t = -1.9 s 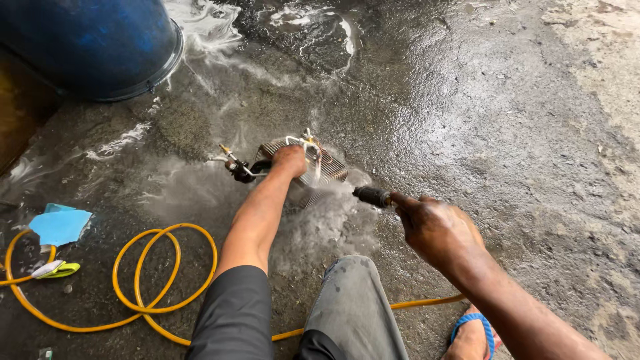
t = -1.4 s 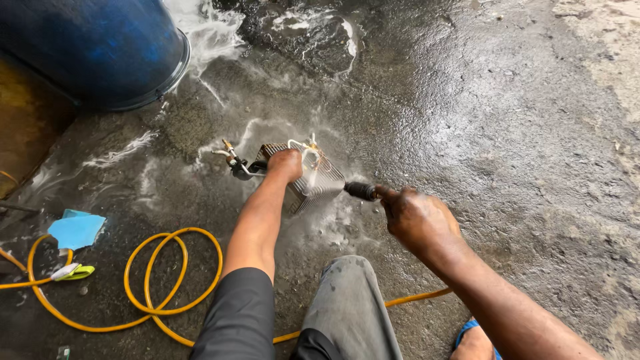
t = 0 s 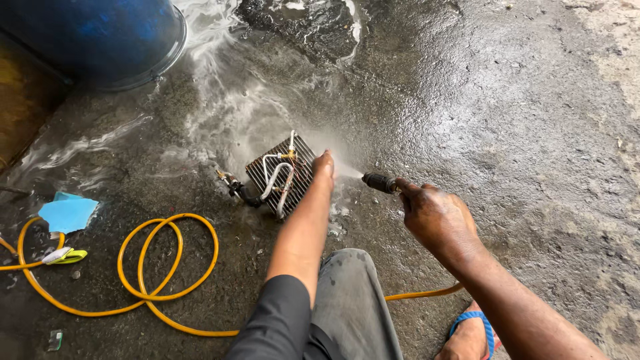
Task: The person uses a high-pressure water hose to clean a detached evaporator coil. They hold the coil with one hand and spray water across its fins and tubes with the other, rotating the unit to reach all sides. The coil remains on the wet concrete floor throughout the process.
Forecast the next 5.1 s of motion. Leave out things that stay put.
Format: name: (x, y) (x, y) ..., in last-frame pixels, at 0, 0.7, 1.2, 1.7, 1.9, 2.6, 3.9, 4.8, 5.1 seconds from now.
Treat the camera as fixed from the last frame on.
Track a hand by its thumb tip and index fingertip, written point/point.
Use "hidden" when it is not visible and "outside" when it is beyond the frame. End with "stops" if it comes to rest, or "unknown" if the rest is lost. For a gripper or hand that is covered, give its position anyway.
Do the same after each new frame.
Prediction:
finned metal evaporator coil: (283, 175) (283, 175) (279, 184) (279, 181) (279, 178) (284, 187) (300, 207) (277, 156) (274, 155)
black spray nozzle on yellow hose: (379, 183) (380, 180) (362, 185) (355, 184) (357, 178) (364, 188) (409, 188) (405, 148) (474, 225)
left hand: (333, 146)/(334, 156) (354, 157)/(357, 159) (275, 173)/(274, 172) (284, 176)/(272, 170) (285, 181)/(268, 164) (307, 214)/(287, 200) (317, 210)/(294, 168) (281, 158)/(267, 147) (284, 150)/(262, 131)
right hand: (403, 197)/(396, 182) (406, 190)/(400, 182) (391, 190)/(381, 184) (385, 192)/(370, 178) (387, 192)/(372, 177) (399, 200)/(381, 184) (442, 201)/(423, 186) (438, 160)/(424, 153) (517, 254)/(516, 240)

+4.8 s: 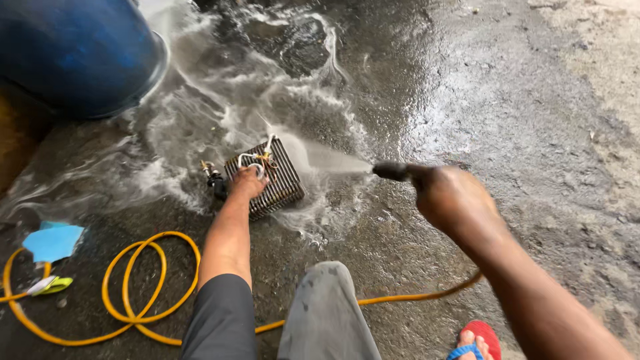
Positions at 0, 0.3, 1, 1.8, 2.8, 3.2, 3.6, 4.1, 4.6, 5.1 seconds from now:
finned metal evaporator coil: (264, 179) (261, 181) (274, 212) (288, 197) (273, 203) (300, 187) (297, 187) (293, 187) stops
black spray nozzle on yellow hose: (392, 171) (471, 243) (423, 250) (398, 250) (397, 226) (402, 225) (401, 224) (400, 211) (399, 201) (400, 202)
left hand: (269, 178)/(254, 168) (272, 170)/(248, 152) (294, 195)/(274, 176) (293, 203)/(321, 175) (289, 190)/(241, 180) (312, 199)/(295, 156) (293, 171)/(279, 151) (289, 172)/(275, 151) (294, 173)/(278, 152) (294, 175)/(279, 153)
right hand: (427, 182)/(412, 175) (517, 274)/(514, 258) (460, 271)/(454, 252) (429, 255)/(418, 246) (416, 237)/(411, 226) (428, 233)/(423, 224) (428, 236)/(425, 225) (426, 222)/(423, 215) (421, 210)/(419, 205) (421, 214)/(418, 207)

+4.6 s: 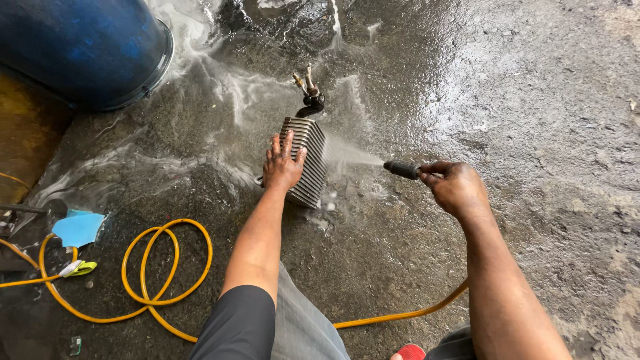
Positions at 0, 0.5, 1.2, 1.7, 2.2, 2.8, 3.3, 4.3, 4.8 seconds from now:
black spray nozzle on yellow hose: (402, 169) (404, 171) (395, 173) (392, 176) (397, 174) (387, 171) (380, 168) (368, 185) (367, 195)
right hand: (423, 177)/(423, 173) (424, 181)/(422, 176) (417, 183)/(416, 180) (415, 182)/(414, 179) (418, 183)/(416, 179) (409, 182)/(407, 177) (405, 179)/(404, 173) (390, 194)/(389, 188) (383, 198)/(381, 195)

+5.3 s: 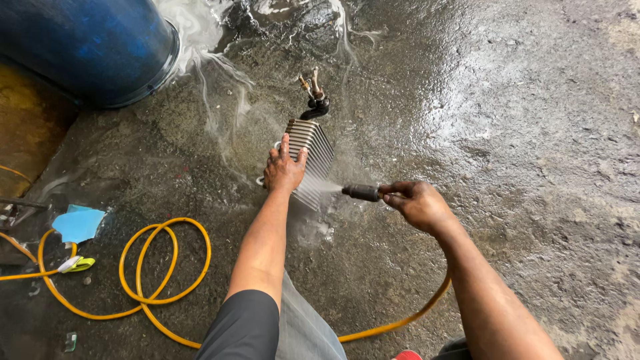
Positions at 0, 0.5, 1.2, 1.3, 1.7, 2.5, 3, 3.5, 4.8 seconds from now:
black spray nozzle on yellow hose: (362, 192) (372, 193) (379, 176) (382, 181) (383, 170) (348, 176) (348, 172) (342, 185) (374, 175)
left hand: (304, 150)/(283, 133) (304, 150)/(283, 133) (304, 150)/(283, 133) (304, 150)/(283, 133) (304, 149)/(283, 132) (286, 140)/(280, 135) (286, 139)/(279, 148) (283, 138)/(278, 154) (282, 139)/(275, 155)
right hand: (389, 200)/(385, 197) (391, 197)/(388, 191) (403, 189)/(400, 183) (403, 190)/(401, 184) (407, 184)/(404, 178) (377, 186)/(372, 174) (374, 185)/(368, 173) (367, 195)/(362, 186) (396, 185)/(396, 177)

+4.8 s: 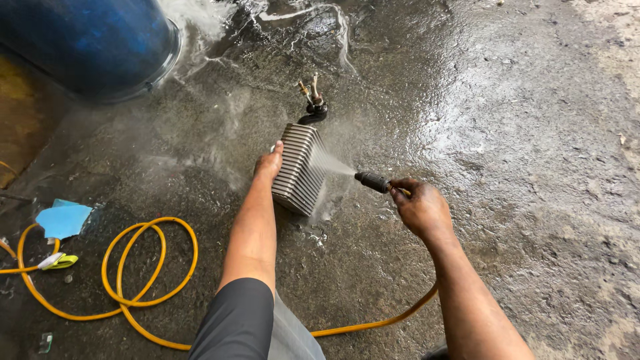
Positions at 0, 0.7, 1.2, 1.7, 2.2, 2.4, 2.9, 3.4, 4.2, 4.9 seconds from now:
black spray nozzle on yellow hose: (372, 182) (359, 193) (356, 193) (354, 196) (375, 189) (377, 189) (373, 187) (364, 192) (365, 178) (367, 203)
left hand: (280, 141)/(271, 157) (266, 141)/(260, 160) (268, 142)/(260, 160) (273, 141)/(265, 161) (274, 142)/(268, 166) (275, 139)/(266, 162) (275, 139)/(267, 162) (276, 141)/(267, 162) (270, 144)/(267, 159) (270, 146)/(265, 158)
right hand: (393, 193)/(393, 185) (381, 202)/(381, 196) (377, 203)/(377, 198) (377, 205)/(375, 199) (395, 205)/(392, 196) (397, 203)/(394, 198) (399, 197)/(398, 190) (389, 204)/(385, 199) (388, 192)/(388, 183) (388, 207)/(387, 201)

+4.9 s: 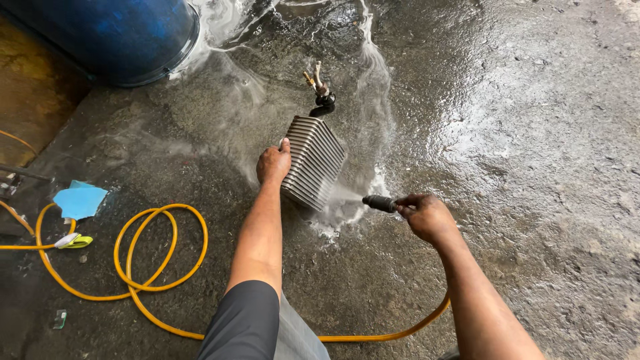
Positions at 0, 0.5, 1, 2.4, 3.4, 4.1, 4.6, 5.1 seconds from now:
finned metal evaporator coil: (312, 162) (313, 162) (313, 163) (311, 163) (312, 162) (326, 165) stops
black spray nozzle on yellow hose: (380, 203) (379, 201) (365, 199) (373, 173) (377, 204) (404, 179) (360, 192) (361, 174)
left hand: (285, 139)/(279, 151) (286, 139)/(280, 151) (287, 138)/(281, 153) (285, 141)/(281, 150) (283, 140)/(280, 151) (313, 144)/(306, 152) (309, 136)/(315, 151) (304, 139)/(319, 143)
right hand: (402, 208)/(400, 202) (396, 210)/(394, 207) (385, 206)/(384, 200) (396, 192)/(394, 183) (398, 208)/(395, 202) (430, 196)/(426, 187) (383, 205)/(379, 193) (383, 188)/(377, 175)

